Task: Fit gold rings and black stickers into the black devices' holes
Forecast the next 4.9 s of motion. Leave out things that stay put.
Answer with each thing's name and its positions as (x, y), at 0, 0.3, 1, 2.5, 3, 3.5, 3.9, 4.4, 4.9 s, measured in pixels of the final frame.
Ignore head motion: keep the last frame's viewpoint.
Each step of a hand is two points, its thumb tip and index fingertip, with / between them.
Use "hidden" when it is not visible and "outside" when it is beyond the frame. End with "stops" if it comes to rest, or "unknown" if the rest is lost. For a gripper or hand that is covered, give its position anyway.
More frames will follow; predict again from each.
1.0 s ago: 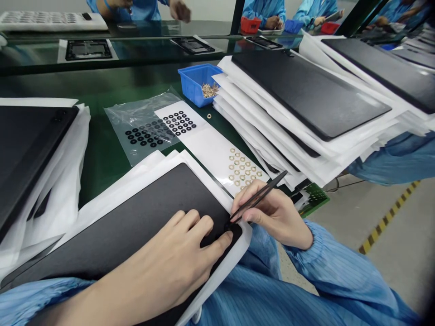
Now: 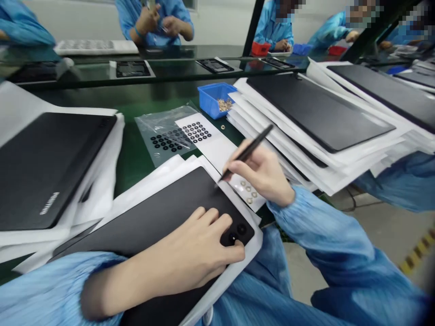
black tweezers: (246, 153) (169, 126) (211, 146) (226, 124) (226, 124) (242, 116) (276, 168) (272, 167) (260, 217)
black tablet shell with white foam sheet: (163, 241) (163, 241) (186, 226) (158, 180) (118, 175) (77, 170) (44, 166) stops
left hand: (227, 253)/(236, 252) (228, 258)/(234, 251) (183, 185)/(179, 170) unknown
right hand: (223, 162)/(230, 163) (156, 141)/(163, 141) (200, 156)/(212, 165) (208, 125)/(215, 134) (209, 129)/(221, 141) (224, 107)/(223, 135) (260, 166)/(257, 170) (257, 165)/(259, 171) (255, 209)/(253, 219)

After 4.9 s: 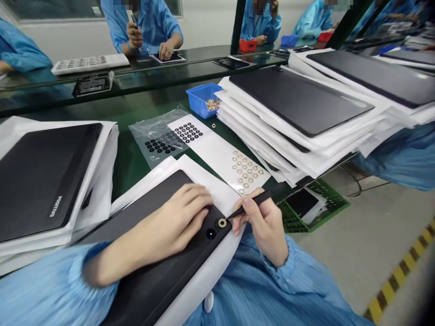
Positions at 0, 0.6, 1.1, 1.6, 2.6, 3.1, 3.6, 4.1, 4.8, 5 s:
black tweezers: (249, 205) (252, 200) (253, 201) (258, 206) (261, 214) (255, 212) (247, 152) (210, 66) (173, 136) (174, 130)
gold ring: (222, 223) (219, 223) (219, 223) (220, 222) (218, 222) (216, 223) (206, 176) hidden hidden hidden
left hand: (208, 208)/(218, 201) (201, 248)/(222, 234) (201, 245)/(223, 233) (202, 242)/(223, 224) (199, 242)/(217, 225) (202, 233)/(214, 222) (203, 235)/(213, 223) (202, 238)/(213, 228) (140, 152)/(136, 148) (143, 145)/(145, 146)
right hand: (243, 198)/(243, 208) (240, 200)/(240, 208) (240, 200)/(241, 208) (245, 206)/(244, 207) (242, 214)/(242, 215) (239, 213)/(237, 218) (221, 155)/(226, 161) (204, 65)/(202, 62) (169, 143)/(177, 143) (170, 140)/(179, 142)

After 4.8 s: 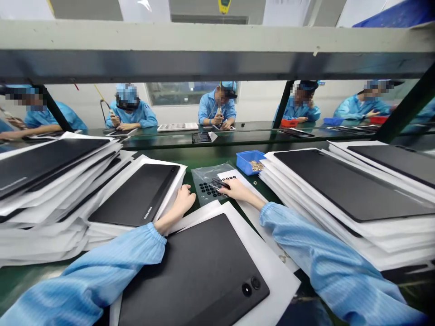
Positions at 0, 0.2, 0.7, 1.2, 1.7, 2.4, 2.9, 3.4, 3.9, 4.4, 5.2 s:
black tweezers: (222, 185) (225, 181) (217, 180) (213, 184) (217, 183) (216, 185) (259, 230) (278, 274) (267, 295) (310, 289) (300, 282)
black ring sticker: hidden hidden hidden hidden hidden hidden (244, 246) (257, 285) stops
left hand: (196, 190)/(194, 187) (201, 186)/(200, 186) (210, 187)/(209, 189) (211, 190)/(210, 192) (211, 191)/(211, 194) (212, 193)/(211, 196) (217, 214)/(216, 213) (238, 268)/(241, 275) (240, 271)/(240, 279) (239, 285)/(259, 287) (241, 286)/(257, 289)
right hand: (217, 189)/(223, 191) (219, 187)/(225, 190) (207, 184)/(213, 188) (206, 189)/(212, 193) (211, 190)/(212, 195) (209, 188)/(215, 193) (249, 244)/(248, 248) (267, 288)/(265, 291) (269, 294)/(265, 293) (284, 274)/(278, 277) (274, 276)/(273, 275)

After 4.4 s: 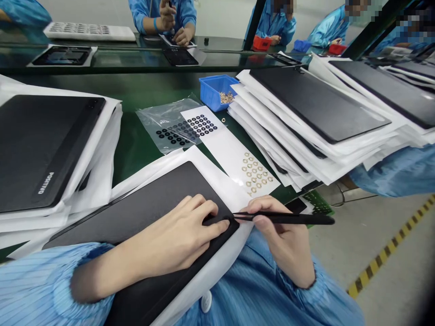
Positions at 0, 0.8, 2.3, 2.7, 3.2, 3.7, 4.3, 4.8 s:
black tweezers: (282, 218) (271, 213) (169, 128) (199, 137) (199, 151) (195, 140) (197, 131) (209, 107)
black tablet shell with white foam sheet: (150, 235) (150, 235) (150, 235) (150, 235) (150, 235) (150, 235) (170, 236) (20, 142)
black ring sticker: (228, 220) (227, 220) (228, 223) (228, 223) (228, 223) (228, 223) (236, 229) (51, 39)
left hand: (209, 231)/(230, 225) (211, 231)/(227, 226) (202, 227)/(207, 224) (172, 172)/(166, 162) (172, 168)/(163, 160) (160, 159)/(162, 167) (168, 157)/(162, 172) outside
right hand: (257, 211)/(249, 214) (245, 213)/(244, 213) (158, 137)/(161, 139) (191, 141)/(206, 151) (193, 161)/(207, 164) (196, 153)/(207, 156) (177, 151)/(192, 153) (190, 111)/(203, 133)

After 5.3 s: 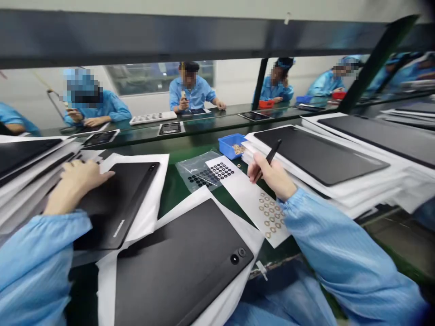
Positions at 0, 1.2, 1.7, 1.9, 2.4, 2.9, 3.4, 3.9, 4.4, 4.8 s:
black tweezers: (268, 160) (288, 198) (272, 230) (272, 231) (272, 231) (273, 233) (276, 236) (278, 239) (283, 248) (283, 208)
gold ring: hidden hidden (243, 250) (242, 249) (242, 248) (241, 248) (243, 250) (242, 248) (243, 248) (239, 220)
right hand: (251, 152)/(248, 174) (271, 199)/(274, 200) (261, 233)/(257, 235) (261, 236)/(256, 236) (261, 236)/(256, 236) (259, 238)/(256, 237) (263, 239)/(259, 236) (264, 239)/(262, 237) (262, 246)/(261, 243) (254, 208)/(255, 209)

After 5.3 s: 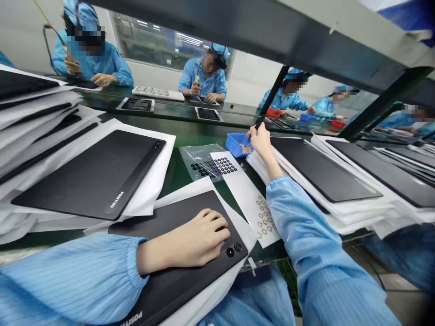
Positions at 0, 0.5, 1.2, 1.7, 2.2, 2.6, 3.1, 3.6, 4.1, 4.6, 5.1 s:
black tweezers: (256, 128) (212, 164) (203, 150) (201, 151) (199, 154) (201, 155) (201, 155) (234, 169) (258, 230) (252, 239) (290, 236)
clear plastic sheet of black stickers: (200, 163) (200, 163) (204, 156) (205, 152) (204, 152) (205, 151) (205, 151) (204, 158) (209, 162) stops
black ring sticker: hidden hidden hidden hidden hidden hidden hidden (223, 189) (240, 245) stops
left hand: (221, 240)/(227, 240) (185, 169)/(181, 163) (196, 161)/(191, 159) (197, 161)/(192, 159) (197, 162)/(192, 160) (197, 162)/(192, 160) (198, 162)/(193, 160) (197, 169)/(192, 160) (221, 225)/(221, 223) (221, 225)/(222, 225) (223, 253)/(242, 250)
right hand: (251, 125)/(249, 127) (208, 169)/(216, 171) (198, 156)/(200, 154) (194, 159)/(196, 157) (193, 159)/(195, 159) (194, 160)/(196, 160) (195, 159)/(197, 158) (224, 188)/(227, 192) (242, 246)/(245, 247) (244, 245)/(253, 256) (278, 225)/(259, 241)

